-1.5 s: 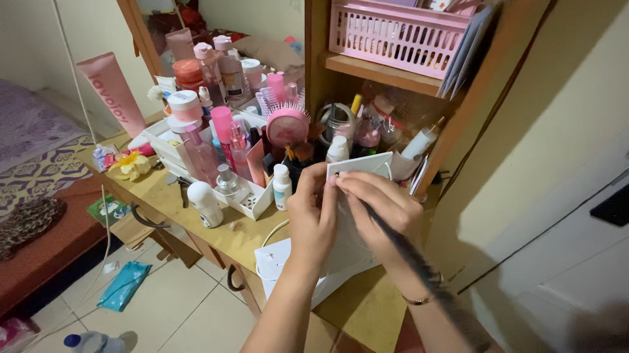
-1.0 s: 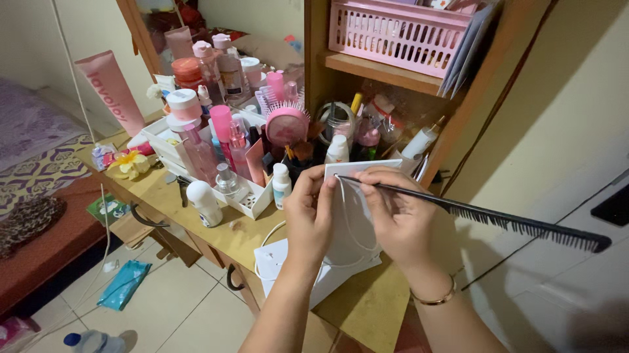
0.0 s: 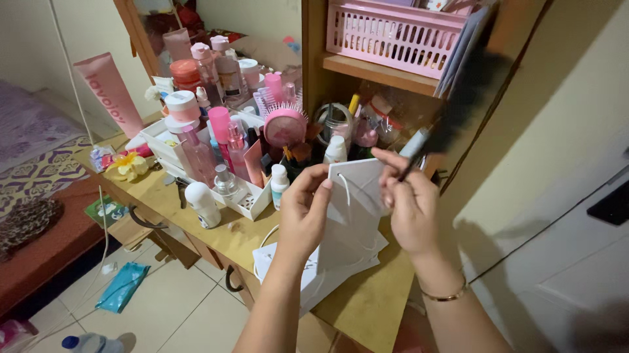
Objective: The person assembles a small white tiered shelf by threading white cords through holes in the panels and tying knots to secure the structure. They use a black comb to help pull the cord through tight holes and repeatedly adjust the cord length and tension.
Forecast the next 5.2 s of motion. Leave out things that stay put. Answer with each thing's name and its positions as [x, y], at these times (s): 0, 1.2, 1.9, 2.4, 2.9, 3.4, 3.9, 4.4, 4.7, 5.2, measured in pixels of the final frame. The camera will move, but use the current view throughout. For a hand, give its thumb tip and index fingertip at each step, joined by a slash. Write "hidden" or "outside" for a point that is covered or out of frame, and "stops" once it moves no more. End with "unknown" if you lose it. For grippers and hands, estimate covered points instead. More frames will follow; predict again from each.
black tail comb: [447, 123] [405, 132] [360, 181] [369, 189] [367, 215] stops
white tiered shelf with cords: [344, 226] [340, 223] [331, 240] [326, 245] stops
left hand: [332, 181]/[336, 170] [321, 183]/[323, 189] [362, 226]/[333, 187] [350, 281]/[341, 208] [336, 240]/[335, 226] [344, 209]/[338, 197] [363, 262]/[348, 191] [361, 282]/[352, 214] [355, 282]/[344, 207] [357, 286]/[344, 211]
right hand: [391, 176]/[376, 155] [392, 188]/[385, 162] [375, 212]/[368, 200] [386, 216]/[379, 213] [385, 224]/[377, 207] [363, 218]/[358, 221] [395, 147]/[371, 160] [442, 99]/[404, 121] [470, 74]/[424, 100] [534, 29]/[482, 65]

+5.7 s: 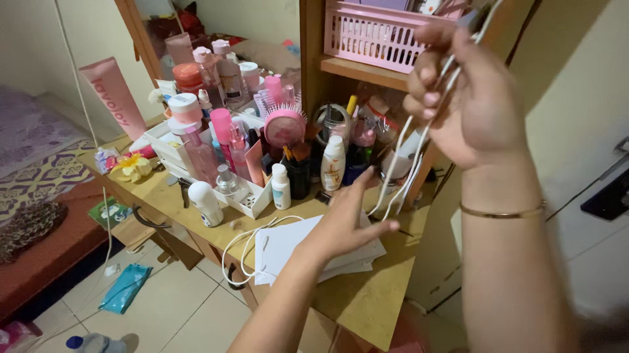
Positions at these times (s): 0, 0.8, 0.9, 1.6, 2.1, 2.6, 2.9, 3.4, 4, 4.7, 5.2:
left hand: [398, 232]/[373, 168] [375, 111]/[389, 116] [378, 109]/[390, 116] [320, 256]/[316, 211] [328, 284]/[321, 215] [267, 246]/[276, 225] [282, 283]/[276, 242] [290, 220]/[295, 216] [291, 166]/[270, 125] [310, 253]/[290, 194] [303, 182]/[313, 190]
right hand: [467, 28]/[425, 50] [367, 192]/[351, 184] [369, 185]/[352, 183] [385, 167]/[369, 176] [367, 189]/[352, 181] [351, 203]/[345, 202] [343, 226]/[346, 205] [336, 250]/[328, 207] [305, 185]/[301, 192] [320, 143]/[316, 152] [343, 205]/[342, 193]

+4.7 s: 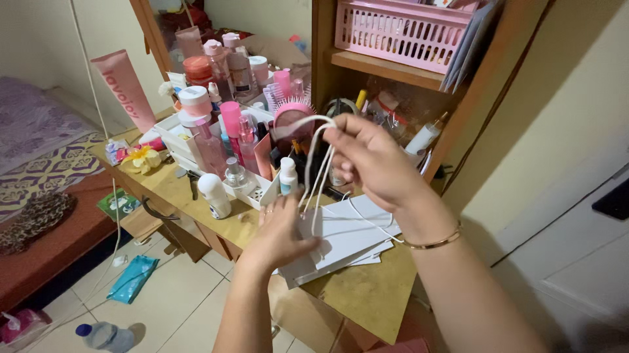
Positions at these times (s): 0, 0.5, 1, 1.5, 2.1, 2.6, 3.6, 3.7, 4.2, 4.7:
white tiered shelf with cords: [336, 237] [338, 238] [333, 238] [337, 246] [341, 244] [341, 244] [347, 247] [350, 248] [347, 248] [347, 243]
left hand: [317, 244]/[298, 185] [312, 172]/[323, 180] [299, 153]/[309, 161] [296, 129]/[309, 136] [303, 92]/[312, 116] [359, 113]/[353, 111] [327, 97]/[284, 37] [324, 97]/[276, 36] [311, 128]/[296, 109] [344, 152]/[321, 134]
right hand: [331, 132]/[327, 141] [352, 197]/[350, 185] [371, 221]/[366, 215] [383, 145]/[377, 141] [394, 124]/[388, 104] [347, 157]/[338, 135] [348, 142]/[341, 141] [344, 146]/[338, 143] [358, 132]/[347, 129] [392, 91]/[381, 74]

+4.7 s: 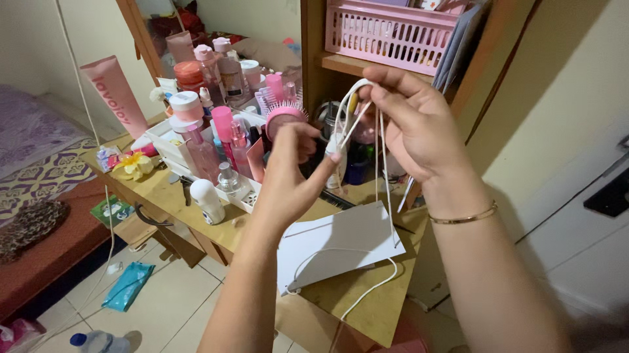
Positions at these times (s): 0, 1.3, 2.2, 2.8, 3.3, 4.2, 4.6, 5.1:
white tiered shelf with cords: [338, 245] [339, 249] [344, 248] [343, 249] [344, 250] [336, 240] [335, 237] [344, 220]
left hand: [334, 154]/[312, 136] [371, 200]/[374, 196] [353, 126]/[350, 113] [324, 77]/[320, 76] [346, 73]/[344, 85] [343, 50]/[360, 75] [328, 41]/[350, 59] [276, 64]/[303, 73]
right hand: [381, 92]/[369, 76] [383, 114]/[376, 103] [376, 121]/[364, 98] [396, 92]/[390, 81] [392, 89]/[376, 73] [382, 205]/[384, 202] [374, 219]/[370, 209] [400, 196]/[395, 182]

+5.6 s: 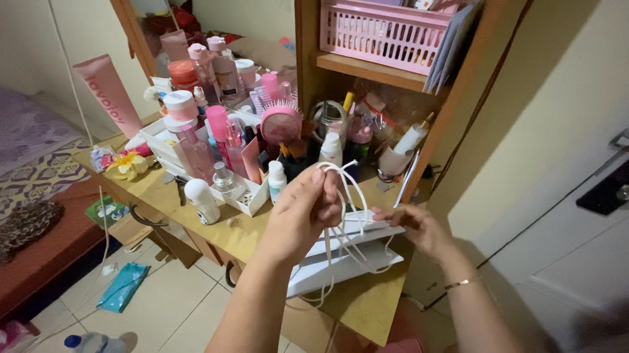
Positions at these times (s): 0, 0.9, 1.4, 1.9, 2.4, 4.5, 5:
white tiered shelf with cords: [339, 255] [332, 266] [337, 257] [341, 212] [346, 189] [359, 155] [361, 154]
left hand: [319, 175]/[328, 197] [325, 206]/[334, 227] [315, 220]/[325, 242] [341, 251]/[349, 273] [362, 265]/[363, 280] [341, 288]/[340, 277] [348, 322]/[355, 286]
right hand: [396, 219]/[397, 230] [342, 221]/[337, 206] [337, 188]/[339, 193] [358, 121]/[350, 138] [376, 44]/[371, 68] unknown

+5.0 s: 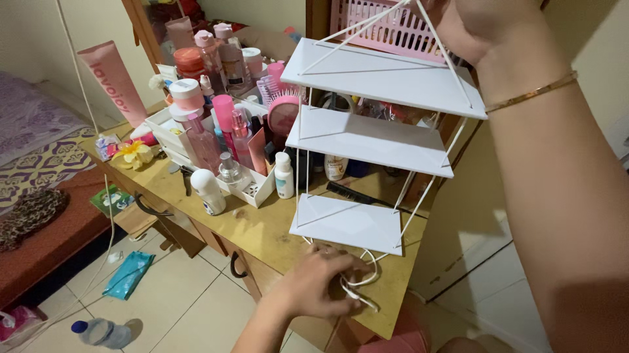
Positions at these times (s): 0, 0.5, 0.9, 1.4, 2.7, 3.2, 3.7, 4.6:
white tiered shelf with cords: [371, 142] [377, 151] [382, 158] [378, 185] [350, 234] [347, 229] [349, 221] [343, 233]
left hand: [353, 306]/[361, 272] [327, 247]/[305, 226] [319, 249]/[308, 190] [319, 256]/[310, 201] [303, 270]/[301, 204] [301, 257]/[304, 199] [293, 216]/[278, 183] [281, 219]/[279, 228]

